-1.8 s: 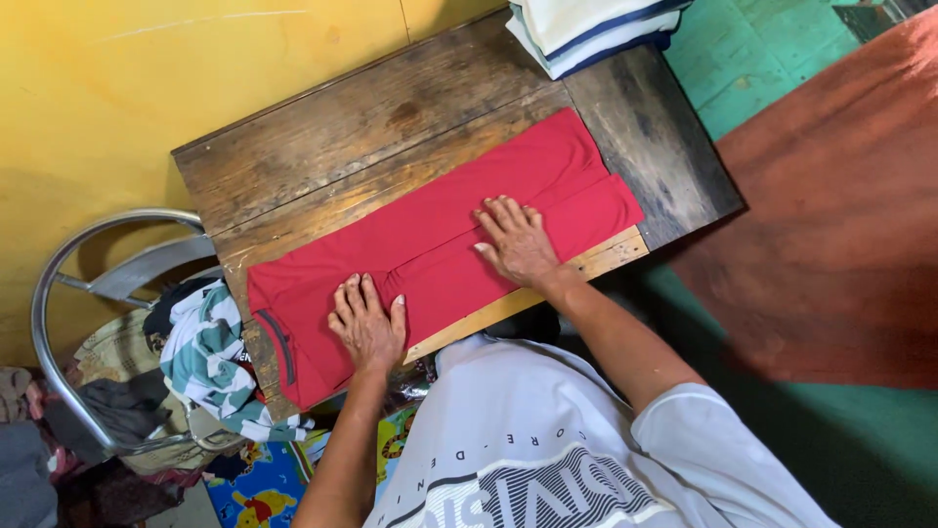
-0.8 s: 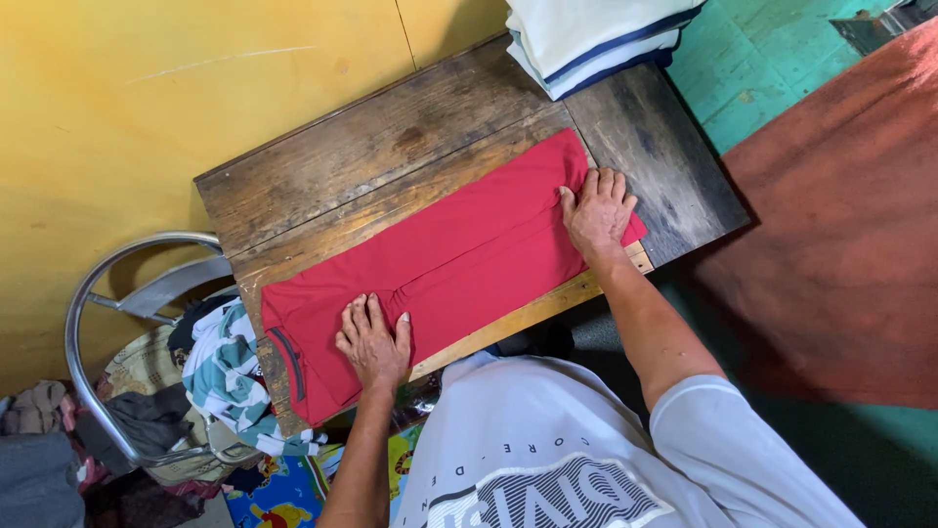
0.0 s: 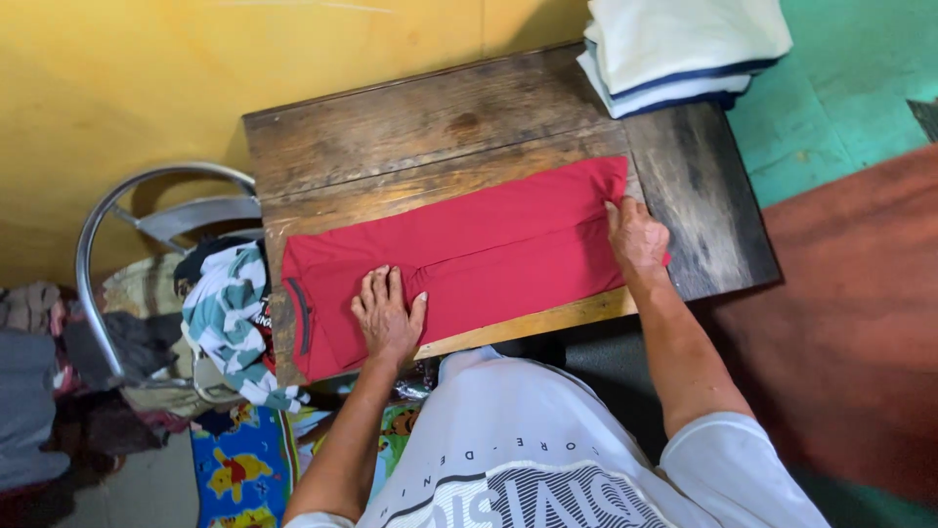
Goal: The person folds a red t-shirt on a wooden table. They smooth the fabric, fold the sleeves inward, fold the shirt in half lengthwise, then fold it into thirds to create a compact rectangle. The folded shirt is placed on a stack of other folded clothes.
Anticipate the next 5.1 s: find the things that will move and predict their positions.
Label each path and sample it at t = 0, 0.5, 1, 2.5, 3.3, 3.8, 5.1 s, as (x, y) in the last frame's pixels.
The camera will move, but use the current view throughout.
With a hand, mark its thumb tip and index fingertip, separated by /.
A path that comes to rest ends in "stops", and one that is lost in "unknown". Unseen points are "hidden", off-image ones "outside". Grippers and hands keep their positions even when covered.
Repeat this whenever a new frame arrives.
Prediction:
red t-shirt: (462, 264) (538, 248) (491, 254) (448, 263) stops
left hand: (422, 297)/(396, 270) (409, 310)/(379, 285) (387, 324)/(361, 305) (438, 340)/(427, 305) (386, 333)/(365, 320) (388, 319)/(370, 318) (382, 351)/(374, 321)
right hand: (607, 206)/(624, 209) (701, 191)/(719, 207) (598, 177)/(609, 184) (501, 231)/(503, 210) (511, 206)/(513, 178) stops

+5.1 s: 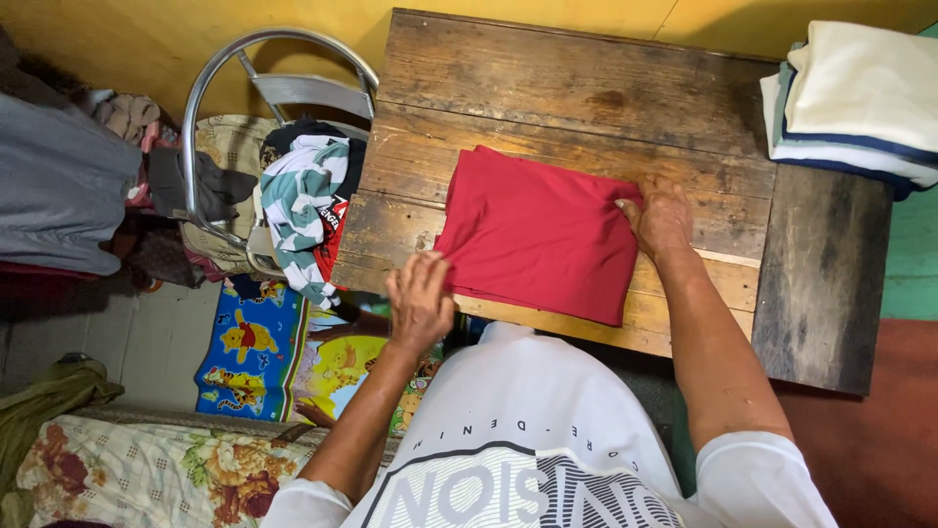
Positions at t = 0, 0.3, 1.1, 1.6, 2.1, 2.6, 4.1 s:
red t-shirt: (538, 236) (536, 235) (542, 230) (645, 201) (636, 219) stops
left hand: (441, 293)/(446, 262) (484, 299)/(475, 274) (497, 298)/(481, 267) (468, 298)/(452, 271) (524, 292)/(517, 264) (558, 307)/(562, 289) (558, 299)/(559, 288)
right hand: (618, 203)/(633, 181) (621, 200)/(637, 183) (623, 193)/(631, 185) (719, 260)/(728, 270) (660, 310)/(665, 324) (677, 319)/(687, 327) (652, 257)/(676, 234)

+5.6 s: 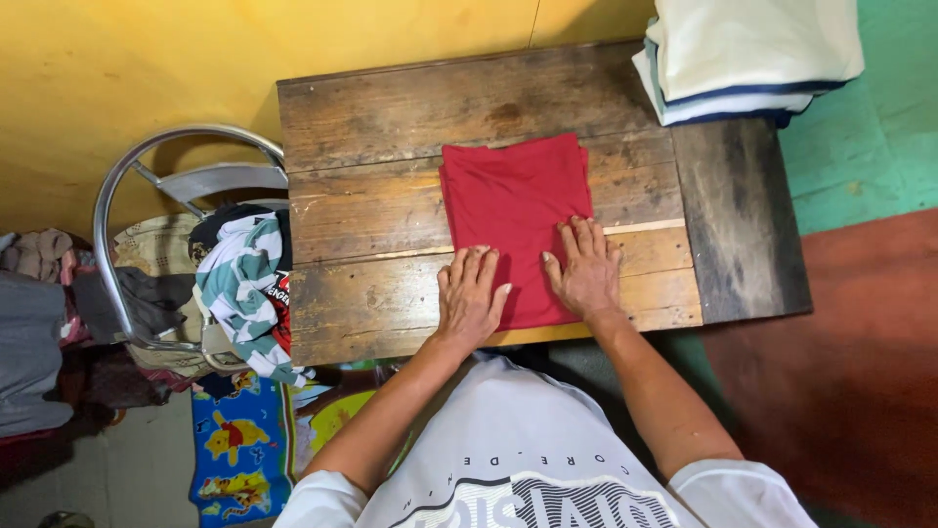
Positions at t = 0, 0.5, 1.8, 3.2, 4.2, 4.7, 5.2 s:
left hand: (508, 285)/(497, 251) (519, 283)/(501, 251) (528, 229)/(512, 193) (528, 213)/(512, 178) (466, 206)/(439, 177) (511, 251)/(484, 225) (500, 252)/(482, 224)
right hand: (547, 256)/(561, 227) (546, 256)/(563, 226) (548, 193)/(560, 160) (547, 174)/(558, 148) (547, 172)/(557, 146) (548, 172)/(557, 145) (514, 233)/(512, 202)

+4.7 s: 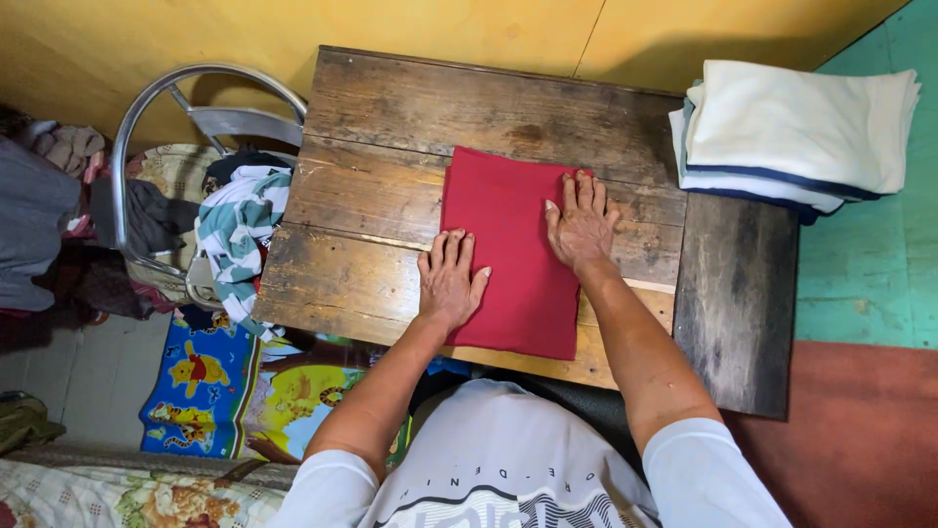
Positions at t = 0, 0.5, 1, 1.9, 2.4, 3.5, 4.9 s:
left hand: (489, 270)/(472, 237) (479, 268)/(470, 236) (479, 267)/(471, 236) (503, 278)/(491, 247) (488, 310)/(482, 272) (477, 305)/(478, 273) (450, 309)/(429, 266)
right hand: (549, 203)/(567, 179) (498, 254)/(506, 222) (533, 234)/(556, 207) (539, 285)/(554, 253) (539, 286)/(554, 256) (540, 321)/(547, 287) (492, 323)/(505, 292)

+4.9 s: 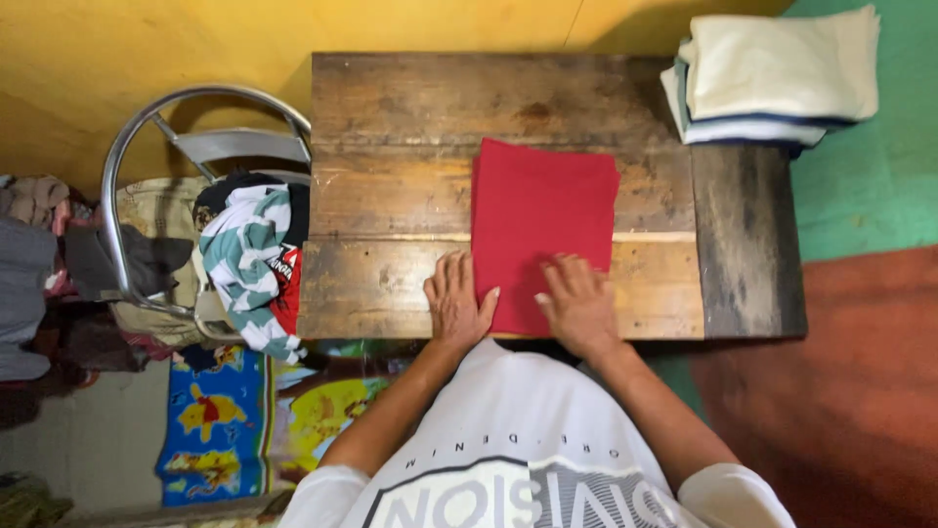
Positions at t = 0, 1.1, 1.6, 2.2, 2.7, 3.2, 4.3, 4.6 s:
left hand: (497, 290)/(470, 253) (503, 297)/(464, 257) (506, 299)/(464, 259) (505, 298)/(466, 259) (506, 298)/(467, 258) (504, 299)/(481, 264) (518, 284)/(507, 248) (505, 290)/(492, 254)
right hand: (539, 297)/(544, 265) (476, 269)/(473, 239) (549, 188)/(554, 159) (524, 274)/(523, 242) (559, 235)/(575, 203) (554, 287)/(558, 252) (563, 282)/(565, 246) (586, 282)/(591, 249)

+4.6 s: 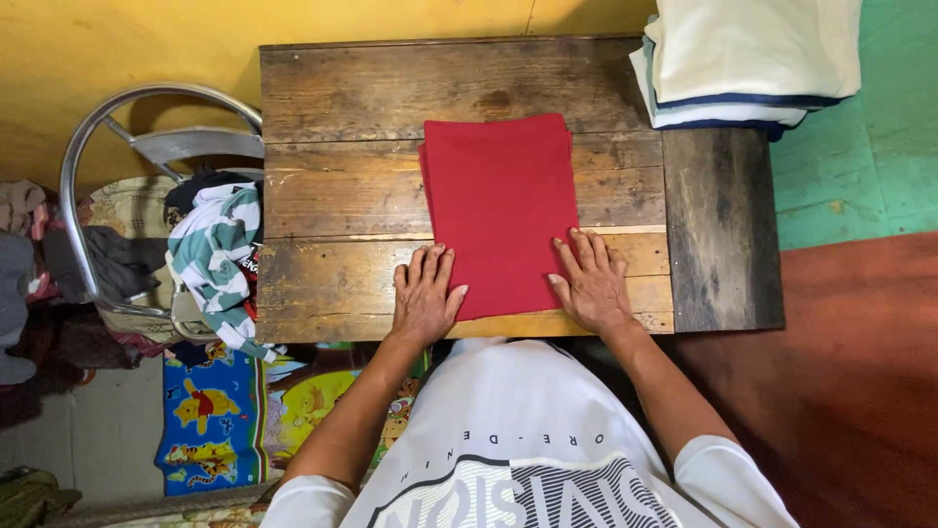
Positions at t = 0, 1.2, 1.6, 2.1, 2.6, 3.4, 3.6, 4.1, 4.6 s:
red t-shirt: (501, 216) (501, 216) (501, 216) (501, 216) (501, 216) (504, 230) (506, 252) (509, 300) (499, 255)
left hand: (466, 288)/(452, 252) (484, 249)/(482, 222) (471, 249)/(449, 222) (467, 325)/(456, 289) (463, 322)/(456, 302) (451, 321)/(452, 316) (446, 341)/(447, 334) (439, 359)/(444, 364) (426, 211)/(428, 211)
right hand: (551, 277)/(556, 242) (507, 245)/(519, 214) (559, 246)/(585, 220) (566, 314)/(574, 284) (574, 306)/(576, 293) (582, 310)/(580, 301) (588, 329)/(587, 320) (594, 351)/(592, 351) (558, 204)/(566, 200)

